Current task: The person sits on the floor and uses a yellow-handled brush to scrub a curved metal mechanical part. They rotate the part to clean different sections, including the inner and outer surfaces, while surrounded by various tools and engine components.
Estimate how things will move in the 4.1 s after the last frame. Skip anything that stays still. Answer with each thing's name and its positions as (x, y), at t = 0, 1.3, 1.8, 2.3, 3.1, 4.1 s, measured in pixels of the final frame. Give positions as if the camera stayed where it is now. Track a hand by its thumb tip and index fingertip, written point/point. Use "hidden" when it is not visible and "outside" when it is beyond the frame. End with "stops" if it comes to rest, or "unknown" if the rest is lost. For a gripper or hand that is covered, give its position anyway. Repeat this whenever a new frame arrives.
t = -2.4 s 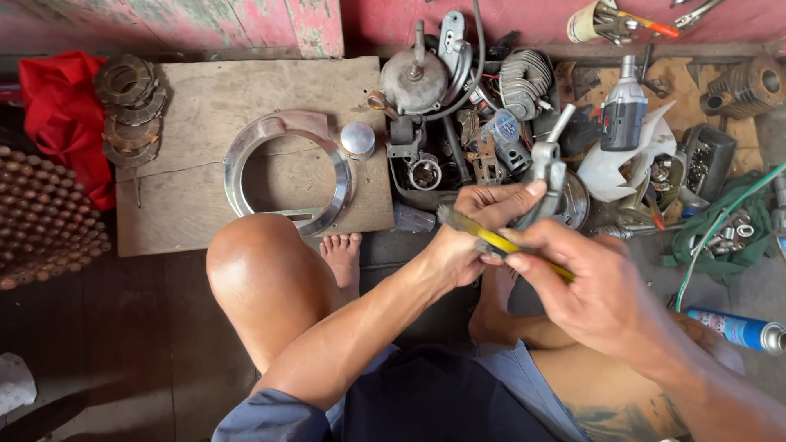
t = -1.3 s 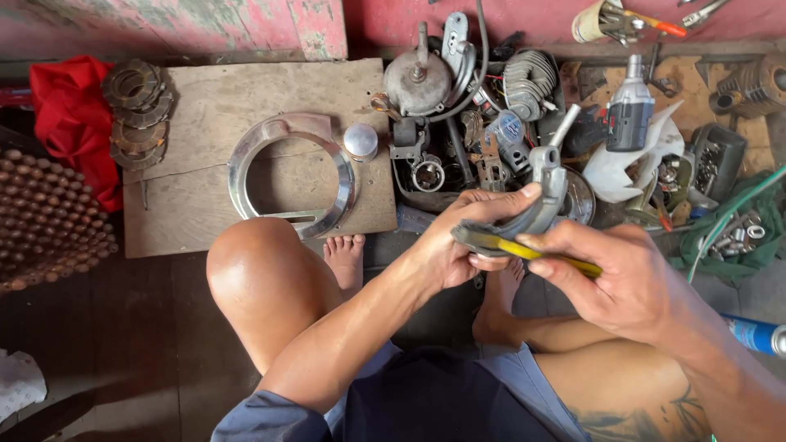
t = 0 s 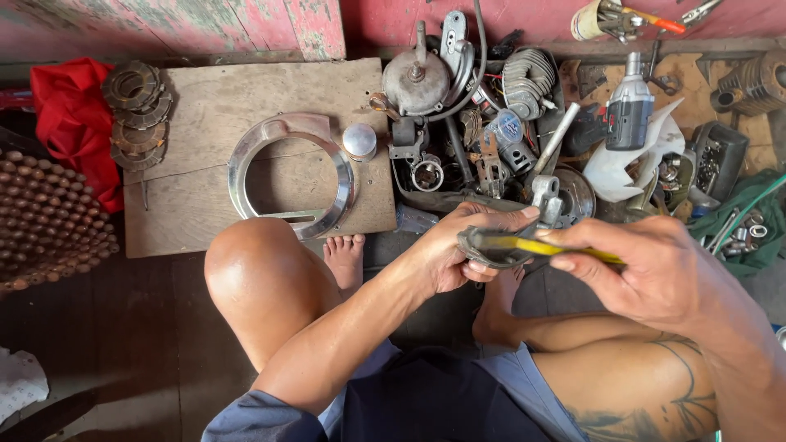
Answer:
yellow-handled wire brush: (543, 248) (542, 260) (569, 245) (551, 259) stops
curved metal brake shoe: (522, 231) (536, 238) (558, 217) (558, 236) (555, 226) (551, 227)
left hand: (539, 210)/(510, 246) (553, 215)/(527, 250) (577, 191)/(522, 221) (590, 210)/(548, 248) (574, 208)/(555, 241) (576, 204)/(552, 235)
right hand: (559, 265)/(550, 246) (554, 278)/(545, 256) (585, 260)/(570, 231) (564, 263)/(582, 265) (556, 257)/(585, 270) (556, 258)/(603, 272)

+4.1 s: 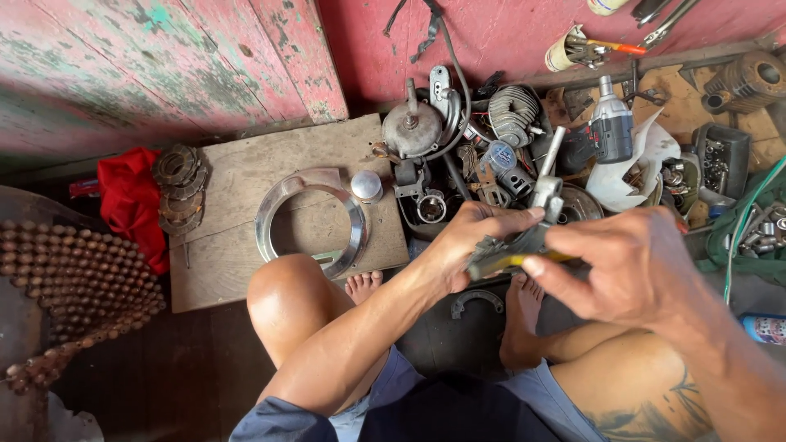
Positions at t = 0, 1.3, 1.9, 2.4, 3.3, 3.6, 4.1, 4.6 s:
yellow-handled wire brush: (526, 259) (533, 245) (526, 251) (517, 252) (522, 258) (522, 265) (544, 248) (540, 228)
curved metal brake shoe: (526, 236) (523, 226) (524, 215) (520, 214) (525, 217) (527, 222) (516, 217) (486, 211)
left hand: (542, 213)/(528, 243) (530, 204)/(517, 238) (524, 183)/(501, 223) (524, 185)/(488, 227) (527, 190)/(507, 229) (532, 200)/(552, 178) (522, 192)/(535, 169) (495, 182)/(495, 147)
right hand: (530, 261)/(576, 270) (533, 248)/(573, 264) (529, 257)/(558, 273) (520, 257)/(542, 263) (521, 264)/(551, 271) (524, 272)/(552, 280) (543, 253)/(585, 258) (548, 240)/(582, 269)

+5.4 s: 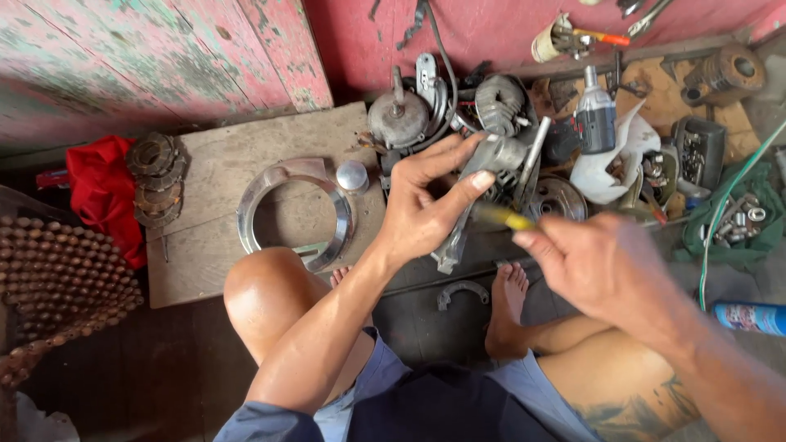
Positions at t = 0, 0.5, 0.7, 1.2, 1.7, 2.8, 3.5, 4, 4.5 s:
yellow-handled wire brush: (522, 223) (549, 198) (554, 197) (571, 190) (564, 196) (554, 185) (529, 193) (510, 208) (541, 205)
left hand: (490, 176)/(492, 139) (489, 181)/(489, 147) (492, 185)/(486, 147) (494, 203)/(483, 164) (490, 199)/(477, 169) (490, 209)/(483, 165) (493, 209)/(476, 165) (498, 211)/(482, 172) (487, 202)/(470, 169)
right hand: (522, 239)/(557, 263) (559, 206)/(599, 235) (564, 206)/(598, 239) (579, 201)/(628, 245) (531, 208)/(560, 220) (575, 210)/(557, 169) (552, 218)/(535, 195) (548, 221)/(513, 205) (590, 225)/(554, 203)

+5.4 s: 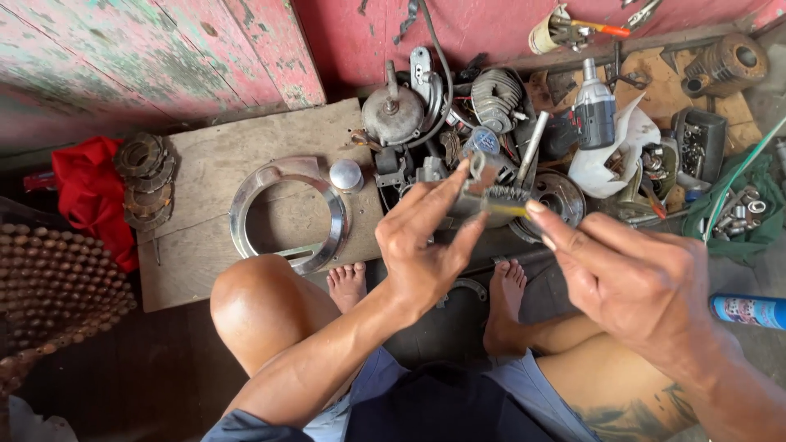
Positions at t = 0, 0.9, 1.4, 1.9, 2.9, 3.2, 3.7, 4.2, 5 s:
yellow-handled wire brush: (526, 212) (508, 216) (517, 215) (520, 203) (515, 210) (511, 202) (508, 211) (510, 199) (517, 201)
curved metal brake shoe: (459, 200) (467, 209) (466, 208) (468, 212) (467, 213) (464, 212) (466, 214) (473, 208) (473, 209)
left hand: (483, 208)/(461, 167) (489, 219)/(463, 178) (486, 214)/(459, 171) (486, 222)/(461, 178) (484, 224)/(464, 180) (482, 221)/(458, 177) (484, 221)/(461, 179) (490, 216)/(468, 181) (492, 215)/(469, 174)
right hand: (561, 231)/(533, 211) (539, 239)/(514, 214) (537, 236)/(519, 202) (546, 227)/(524, 192) (545, 225)/(516, 218) (544, 231)/(520, 198) (549, 234)/(514, 200) (539, 223)/(512, 185) (550, 228)/(520, 190)

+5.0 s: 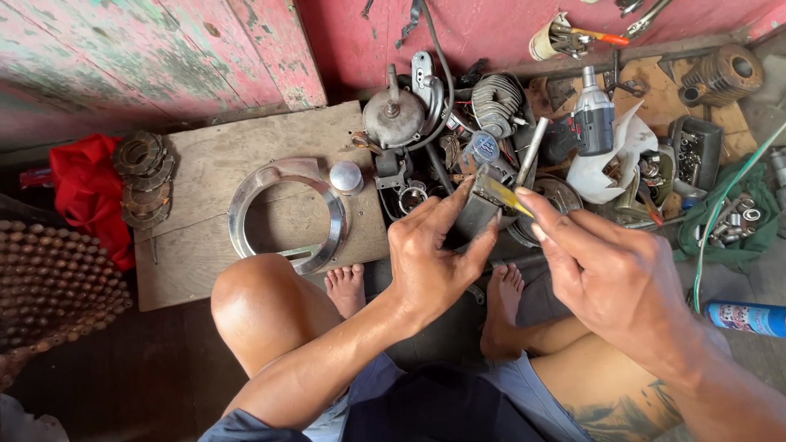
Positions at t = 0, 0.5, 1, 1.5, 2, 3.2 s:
yellow-handled wire brush: (519, 205) (521, 202) (526, 212) (543, 201) (539, 221) (542, 192)
curved metal brake shoe: (475, 212) (466, 211) (473, 222) (473, 219) (476, 222) (472, 243)
left hand: (494, 219)/(472, 178) (481, 215)/(463, 175) (488, 230)/(465, 188) (490, 224)/(455, 164) (496, 233)/(473, 186) (461, 206)/(487, 178)
right hand: (551, 232)/(523, 194) (552, 225)/(521, 190) (557, 237)/(528, 197) (562, 220)/(542, 184) (561, 242)/(541, 203) (556, 222)/(551, 180)

